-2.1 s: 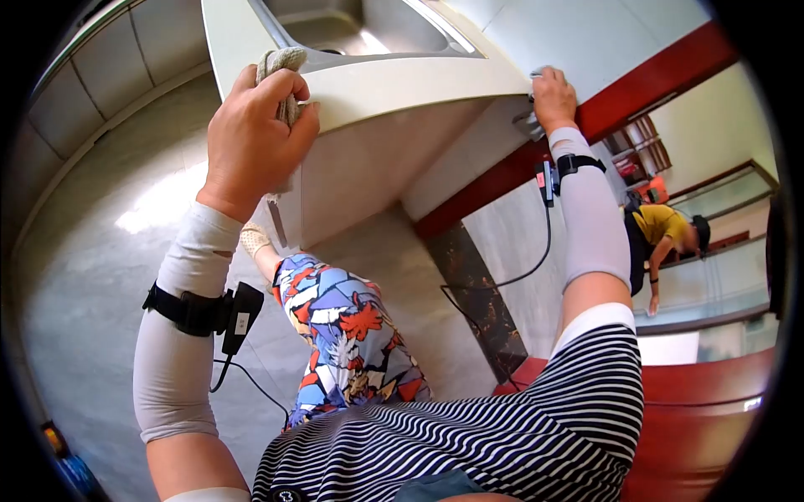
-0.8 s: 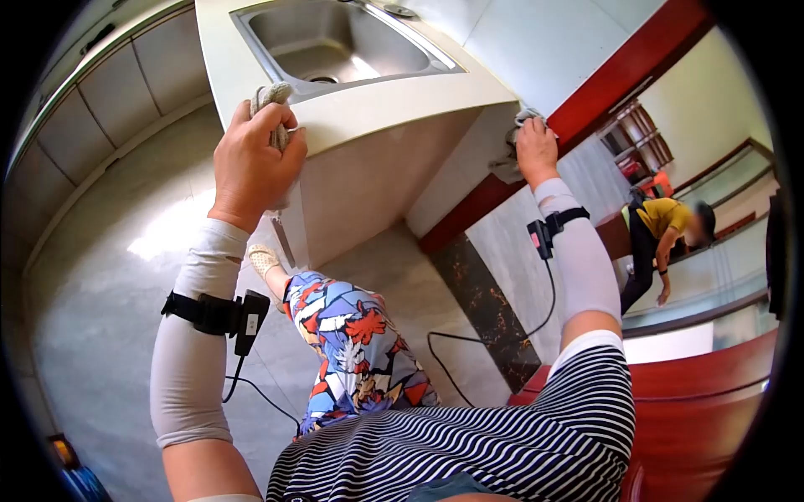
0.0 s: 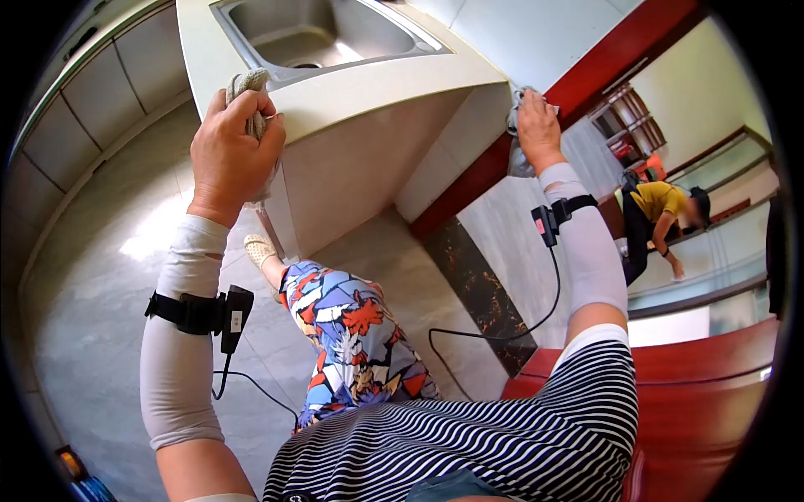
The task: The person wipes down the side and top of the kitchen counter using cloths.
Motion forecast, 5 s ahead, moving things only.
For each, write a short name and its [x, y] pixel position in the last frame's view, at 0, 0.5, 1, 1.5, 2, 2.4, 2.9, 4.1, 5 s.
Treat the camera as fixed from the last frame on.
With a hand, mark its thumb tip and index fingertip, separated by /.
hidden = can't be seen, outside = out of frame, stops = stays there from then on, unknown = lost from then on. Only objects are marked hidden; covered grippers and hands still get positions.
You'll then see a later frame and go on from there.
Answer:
beige cloth: [249, 94] [255, 90] [262, 90] [259, 94] [257, 92] [260, 89] [260, 88] [265, 111] [280, 96]
blue-grey cloth: [516, 132] [505, 132] [503, 135] [492, 125] [490, 131] [506, 146] [504, 145] [507, 327] [516, 158]
left hand: [274, 118]/[262, 113] [282, 118]/[272, 111] [286, 117]/[279, 109] [283, 120]/[275, 108] [281, 118]/[273, 110] [283, 116]/[278, 108] [284, 114]/[279, 109] [279, 114]/[267, 108] [308, 112]/[283, 111]
right hand: [523, 115]/[523, 106] [515, 119]/[519, 116] [515, 117]/[518, 113] [504, 111]/[506, 108] [499, 112]/[502, 111] [513, 123]/[516, 122] [515, 123]/[517, 122] [523, 317]/[526, 309] [528, 160]/[532, 148]

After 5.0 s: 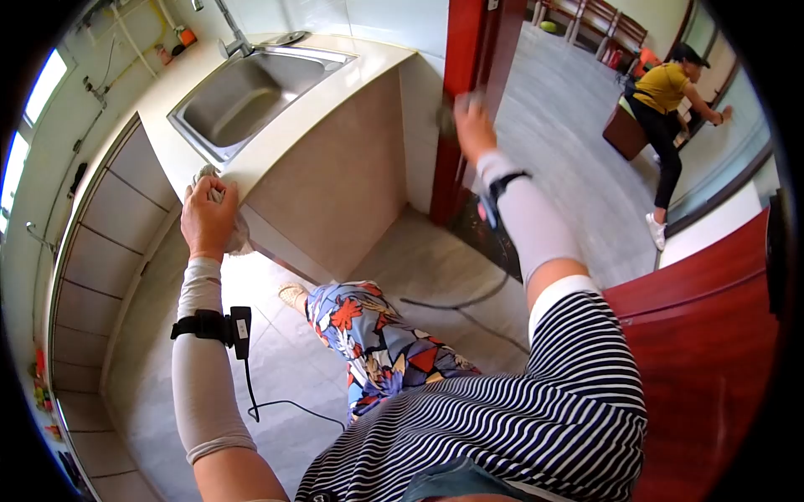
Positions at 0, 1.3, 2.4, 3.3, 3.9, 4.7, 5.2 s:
beige cloth: [211, 186] [211, 185] [200, 185] [188, 182] [196, 177] stops
blue-grey cloth: [452, 119] [454, 197] [450, 209] [242, 153] [343, 62] [271, 156] [361, 75]
left hand: [232, 186]/[220, 193] [229, 185]/[221, 189] [219, 189]/[211, 192] [210, 185]/[202, 174] [217, 184]/[210, 175] stops
right hand: [463, 114]/[463, 101] [463, 171]/[465, 171] [447, 199]/[451, 178] [226, 168]/[230, 155] [343, 66]/[357, 51] [249, 148]/[257, 121] [341, 65]/[364, 53]

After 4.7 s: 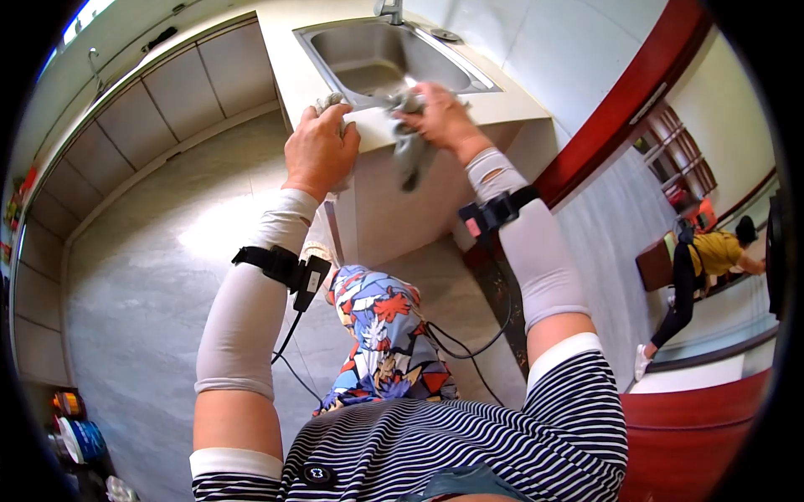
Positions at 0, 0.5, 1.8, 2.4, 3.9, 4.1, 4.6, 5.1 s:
blue-grey cloth: [407, 132] [502, 111] [504, 111] [376, 142] [388, 134] [434, 133] [508, 118] [477, 107]
right hand: [395, 112]/[412, 94] [493, 93]/[513, 94] [504, 97]/[515, 92] [358, 135]/[367, 111] [397, 140]/[406, 112] [457, 103]/[470, 90] [532, 91]/[533, 91] [469, 98]/[483, 100]

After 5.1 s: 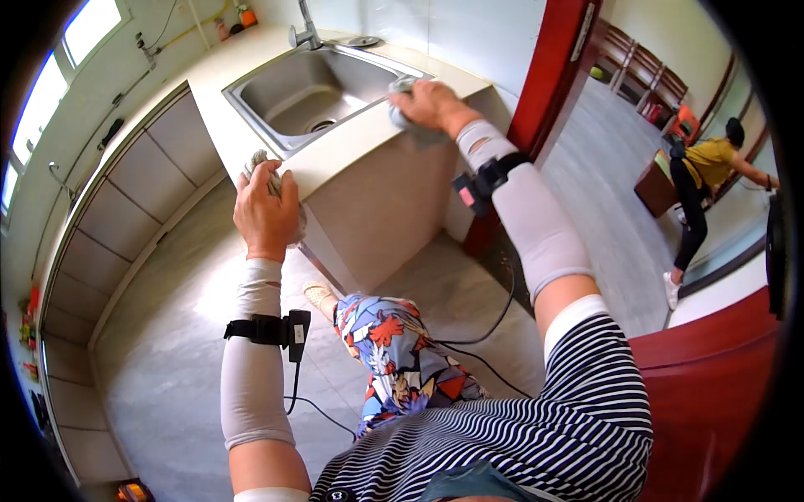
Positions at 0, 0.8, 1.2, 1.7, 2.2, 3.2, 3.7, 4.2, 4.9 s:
beige cloth: [263, 168] [261, 166] [262, 165] [262, 163] [260, 163] [201, 251] [230, 217] [252, 214] [254, 216]
blue-grey cloth: [406, 105] [414, 111] [408, 120] [364, 126] [337, 150] [236, 190] [330, 161] [267, 205] [272, 188]
left hand: [286, 174]/[278, 166] [283, 178]/[275, 168] [284, 177]/[276, 168] [286, 172]/[278, 168] [285, 169]/[277, 163] [167, 242]/[181, 218] [193, 184]/[205, 175] [248, 193]/[243, 183] [253, 193]/[249, 185]
right hand: [392, 100]/[411, 96] [424, 60]/[435, 79] [400, 130]/[410, 88] [362, 124]/[369, 95] [343, 154]/[335, 133] [234, 223]/[232, 190] [335, 180]/[323, 159] [285, 220]/[271, 206] [274, 193]/[265, 180]

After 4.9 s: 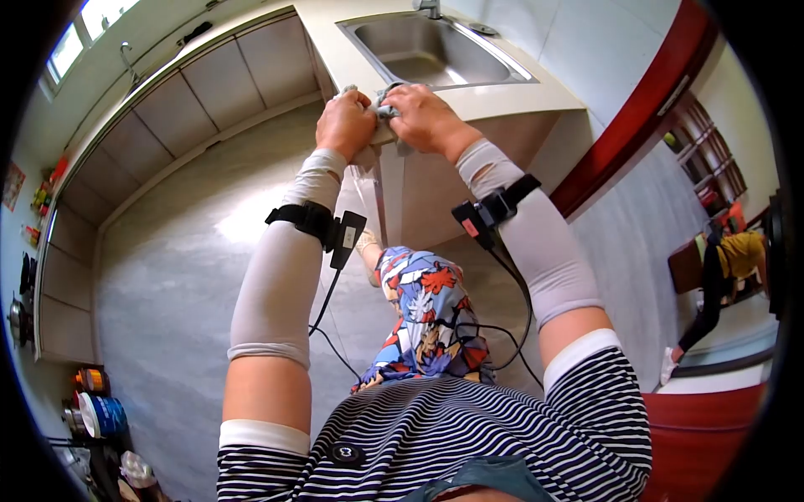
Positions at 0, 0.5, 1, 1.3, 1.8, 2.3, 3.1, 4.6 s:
beige cloth: [359, 132] [364, 132] [364, 135] [364, 139] [365, 139] [359, 149] [356, 93] [353, 94]
blue-grey cloth: [391, 113] [416, 120] [416, 119] [413, 120] [385, 117] [365, 86] [421, 95] [404, 89]
right hand: [392, 117]/[385, 104] [421, 124]/[411, 113] [420, 122]/[412, 110] [418, 122]/[410, 111] [387, 111]/[376, 105] [367, 93]/[363, 83] [424, 98]/[419, 91] [408, 86]/[390, 81]

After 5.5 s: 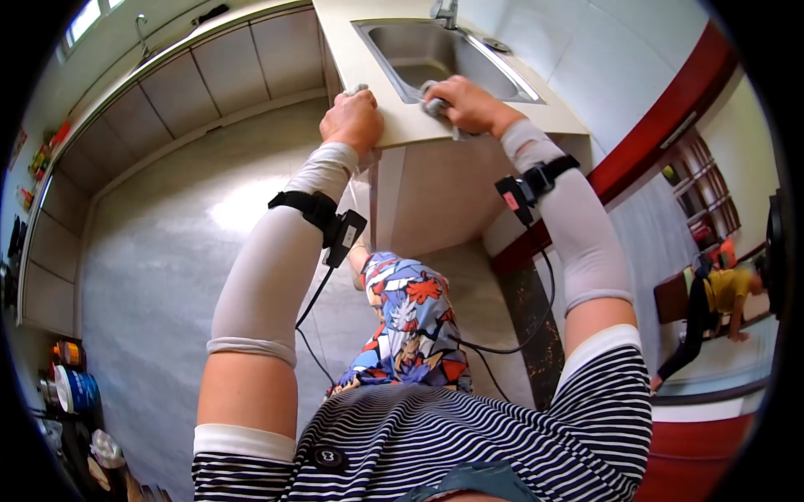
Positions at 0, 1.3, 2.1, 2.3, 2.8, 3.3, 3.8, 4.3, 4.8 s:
blue-grey cloth: [435, 104] [551, 130] [475, 128] [511, 128] [447, 133] [496, 130] [573, 132] [502, 140] [424, 154]
right hand: [449, 107]/[428, 98] [544, 121]/[548, 111] [482, 138]/[474, 109] [513, 142]/[513, 109] [458, 140]/[448, 114] [510, 136]/[497, 115] [579, 136]/[573, 116] [509, 159]/[506, 129] [437, 177]/[424, 164]

